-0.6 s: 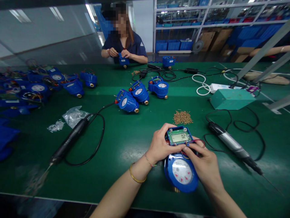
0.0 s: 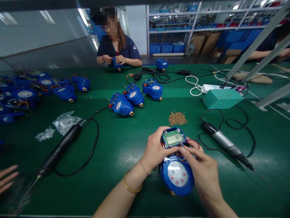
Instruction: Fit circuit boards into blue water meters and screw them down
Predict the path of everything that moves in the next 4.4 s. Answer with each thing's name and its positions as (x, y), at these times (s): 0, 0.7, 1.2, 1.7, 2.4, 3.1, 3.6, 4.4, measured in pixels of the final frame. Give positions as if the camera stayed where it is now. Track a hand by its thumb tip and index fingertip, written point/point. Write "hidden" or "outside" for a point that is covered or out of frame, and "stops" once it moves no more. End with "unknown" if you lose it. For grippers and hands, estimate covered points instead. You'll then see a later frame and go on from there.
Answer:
left hand: (182, 149)/(173, 131) (182, 150)/(172, 130) (182, 151)/(173, 131) (184, 152)/(173, 133) (184, 153)/(175, 133) (184, 156)/(178, 134) (183, 154)/(176, 131) (182, 150)/(172, 131)
right hand: (181, 148)/(180, 147) (180, 146)/(179, 149) (177, 146)/(178, 150) (176, 147)/(176, 149) (176, 149)/(175, 148) (193, 147)/(194, 157) (190, 141)/(189, 145) (185, 143)/(185, 147)

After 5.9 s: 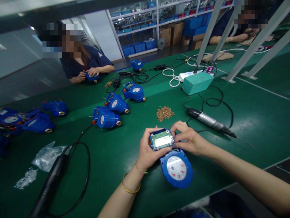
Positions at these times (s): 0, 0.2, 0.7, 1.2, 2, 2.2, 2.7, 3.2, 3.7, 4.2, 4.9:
blue water meter: (173, 160) (173, 161) (173, 161) (173, 161) (175, 166) stops
green circuit board with LCD: (162, 140) (163, 140) (162, 141) (162, 141) (170, 151) (171, 151) (172, 154) (170, 146) stops
left hand: (173, 149)/(161, 132) (173, 150)/(162, 132) (172, 149)/(160, 132) (172, 150)/(162, 132) (176, 160)/(169, 140) (178, 162)/(170, 140) (179, 162)/(169, 141) (181, 155)/(167, 137) stops
right hand: (170, 145)/(173, 148) (171, 141)/(176, 147) (173, 145)/(175, 148) (171, 143)/(176, 147) (177, 143)/(177, 149) (181, 144)/(177, 150) (175, 145)/(169, 147) (177, 148)/(168, 147) (177, 146)/(168, 146) (188, 149)/(184, 146) (187, 151)/(178, 143)

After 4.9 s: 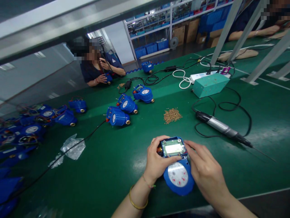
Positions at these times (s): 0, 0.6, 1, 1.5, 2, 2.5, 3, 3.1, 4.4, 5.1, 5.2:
left hand: (182, 158)/(170, 139) (179, 155)/(167, 138) (180, 155)/(169, 138) (184, 158)/(170, 140) (181, 166)/(173, 139) (177, 162)/(173, 141) (176, 161)/(171, 140) (176, 161)/(171, 140) (174, 158)/(168, 140) stops
right hand: (190, 154)/(182, 146) (189, 150)/(182, 152) (191, 154)/(182, 146) (185, 152)/(181, 141) (187, 154)/(185, 141) (187, 153)/(185, 139) (200, 150)/(195, 136) (196, 152)/(194, 140) (193, 151)/(188, 147) (192, 153)/(184, 146) (192, 153)/(184, 145)

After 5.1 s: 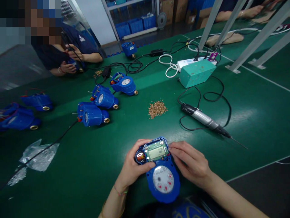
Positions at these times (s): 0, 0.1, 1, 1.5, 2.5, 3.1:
blue water meter: (161, 171) (161, 172) (162, 173) (161, 173) (163, 181) (162, 183)
green circuit board with LCD: (156, 151) (156, 152) (158, 153) (158, 153) (162, 162) (161, 163)
left hand: (156, 164)/(151, 142) (156, 164)/(151, 142) (158, 167)/(152, 143) (159, 168)/(154, 144) (164, 178)/(160, 150) (163, 178)/(160, 149)
right hand: (175, 157)/(166, 152) (175, 157)/(166, 151) (167, 153)/(174, 151) (169, 154)/(181, 163) (151, 119)/(150, 120) (151, 119)/(150, 119)

